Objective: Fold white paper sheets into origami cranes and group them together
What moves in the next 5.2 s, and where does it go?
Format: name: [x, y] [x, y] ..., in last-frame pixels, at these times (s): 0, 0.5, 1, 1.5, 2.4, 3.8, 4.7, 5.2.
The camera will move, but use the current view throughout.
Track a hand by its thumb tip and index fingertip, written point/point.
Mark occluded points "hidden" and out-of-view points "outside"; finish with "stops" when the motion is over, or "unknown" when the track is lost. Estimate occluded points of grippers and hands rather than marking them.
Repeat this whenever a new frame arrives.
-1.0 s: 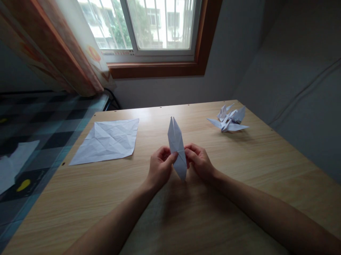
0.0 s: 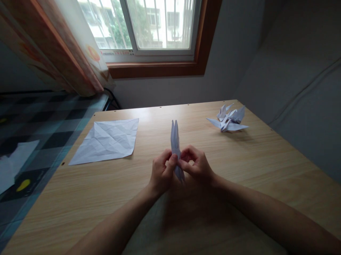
white origami crane: [176, 150] [177, 149] [174, 147] [174, 149] [160, 147] [186, 150] [178, 167] [182, 177]
left hand: [176, 155]/[177, 163] [178, 158]/[178, 160] [181, 157]/[175, 153] [179, 154]/[176, 150] [167, 146]/[163, 147] [178, 157]/[176, 150] [175, 153]/[171, 158] [172, 152]/[168, 157]
right hand: [176, 162]/[182, 161] [184, 159]/[184, 162] [183, 156]/[179, 154] [179, 153]/[183, 150] [176, 155]/[180, 159] [187, 149]/[189, 149] [177, 157]/[180, 161] [176, 161]/[179, 163]

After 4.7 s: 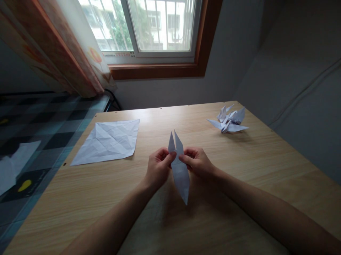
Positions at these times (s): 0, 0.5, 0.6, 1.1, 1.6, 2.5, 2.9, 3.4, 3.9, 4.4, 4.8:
white origami crane: [180, 167] [184, 177] [184, 178] [182, 184] [177, 181] [177, 151] [179, 151] [179, 153] [179, 153] [179, 157] [173, 148]
left hand: [176, 154]/[172, 158] [173, 152]/[169, 158] [174, 152]/[167, 159] [170, 148]/[168, 155] [162, 145]/[161, 153] [175, 154]/[168, 153] [172, 158]/[173, 148] [177, 156]/[174, 152] [178, 155]/[174, 156] [178, 155]/[170, 157] [177, 154]/[177, 155]
right hand: [178, 157]/[181, 161] [177, 161]/[180, 164] [177, 161]/[180, 164] [172, 170]/[179, 172] [172, 177]/[177, 179] [181, 153]/[185, 146] [186, 151]/[182, 145] [184, 154]/[182, 149] [182, 154]/[183, 154] [181, 153]/[185, 146] [179, 161]/[176, 154]

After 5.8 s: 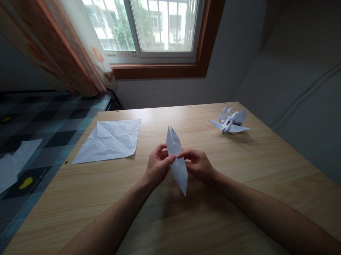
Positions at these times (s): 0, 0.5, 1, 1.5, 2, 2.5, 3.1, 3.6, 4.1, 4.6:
white origami crane: [177, 157] [182, 154] [180, 150] [179, 145] [179, 147] [177, 155] [178, 168] [179, 147] [173, 147] [178, 146]
left hand: [177, 157]/[172, 149] [176, 160]/[174, 147] [178, 156]/[177, 157] [181, 157]/[172, 158] [178, 154]/[173, 154] [177, 154]/[169, 152] [173, 151]/[171, 154] [178, 154]/[171, 152] [182, 160]/[177, 151] [178, 155]/[174, 151]
right hand: [179, 164]/[177, 159] [182, 157]/[182, 153] [183, 158]/[183, 157] [183, 156]/[188, 152] [182, 155]/[184, 143] [180, 160]/[178, 149] [176, 164]/[179, 162] [182, 155]/[186, 158] [179, 166]/[182, 159] [182, 158]/[186, 152]

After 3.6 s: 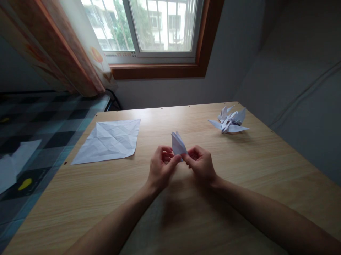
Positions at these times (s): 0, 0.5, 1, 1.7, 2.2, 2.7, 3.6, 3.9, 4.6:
white origami crane: [178, 147] [172, 147] [177, 146] [181, 150] [182, 157] [176, 155] [180, 158] [180, 159] [180, 161]
left hand: [177, 154]/[170, 152] [182, 160]/[177, 151] [177, 155]/[173, 151] [178, 157]/[174, 153] [185, 165]/[179, 165] [180, 157]/[173, 148] [182, 160]/[173, 157] [183, 160]/[173, 156] [182, 161]/[175, 152]
right hand: [181, 155]/[186, 158] [178, 166]/[181, 159] [181, 158]/[186, 152] [182, 155]/[187, 160] [177, 167]/[183, 164] [180, 164]/[182, 164] [186, 154]/[185, 144] [187, 154]/[185, 146] [187, 158]/[187, 153]

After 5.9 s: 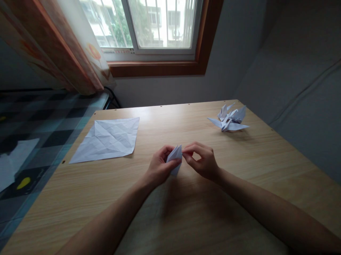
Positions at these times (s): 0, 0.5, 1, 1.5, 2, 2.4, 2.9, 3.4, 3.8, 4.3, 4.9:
white origami crane: [175, 159] [177, 156] [177, 159] [180, 157] [181, 156] [180, 155] [179, 142] [178, 139] [181, 146] [181, 150] [184, 153]
left hand: [183, 160]/[177, 155] [182, 156]/[175, 153] [173, 149]/[172, 156] [174, 153]/[170, 157] [177, 157]/[175, 161] [172, 155]/[171, 159] [162, 144]/[162, 148] [159, 141]/[158, 145] [168, 147]/[165, 141] [178, 152]/[174, 157] [178, 156]/[175, 163]
right hand: [185, 155]/[183, 156] [182, 152]/[186, 156] [186, 149]/[186, 157] [182, 155]/[184, 157] [182, 158]/[183, 158] [186, 155]/[187, 156] [195, 136]/[197, 142] [197, 134]/[201, 138] [196, 137]/[203, 140] [190, 145]/[191, 137] [192, 151]/[195, 157]

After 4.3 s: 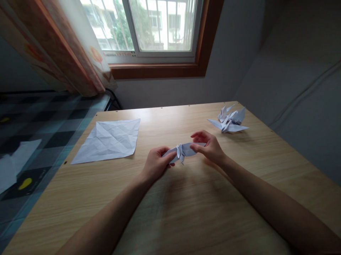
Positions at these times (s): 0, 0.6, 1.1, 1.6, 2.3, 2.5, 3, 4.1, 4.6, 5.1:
white origami crane: [182, 151] [185, 154] [184, 154] [185, 151] [182, 144] [187, 135] [210, 123] [215, 119] stops
creased white paper sheet: [110, 140] [110, 140] [110, 140] [110, 140] [110, 140] [110, 140] [110, 140] [110, 140] [115, 140] [165, 154]
left hand: [178, 153]/[175, 158] [179, 157]/[175, 164] [173, 158]/[170, 163] [171, 156]/[169, 160] [167, 148]/[162, 153] [164, 144]/[161, 149] [164, 144]/[162, 149] [162, 146]/[160, 144] [128, 152]/[130, 145] [190, 175]/[182, 168]
right hand: [190, 146]/[192, 139] [192, 152]/[196, 158] [194, 153]/[195, 158] [195, 150]/[197, 154] [200, 141]/[204, 145] [202, 132]/[204, 136] [216, 129]/[222, 131] [209, 136]/[215, 141] [208, 136]/[214, 142] [197, 145]/[191, 138]

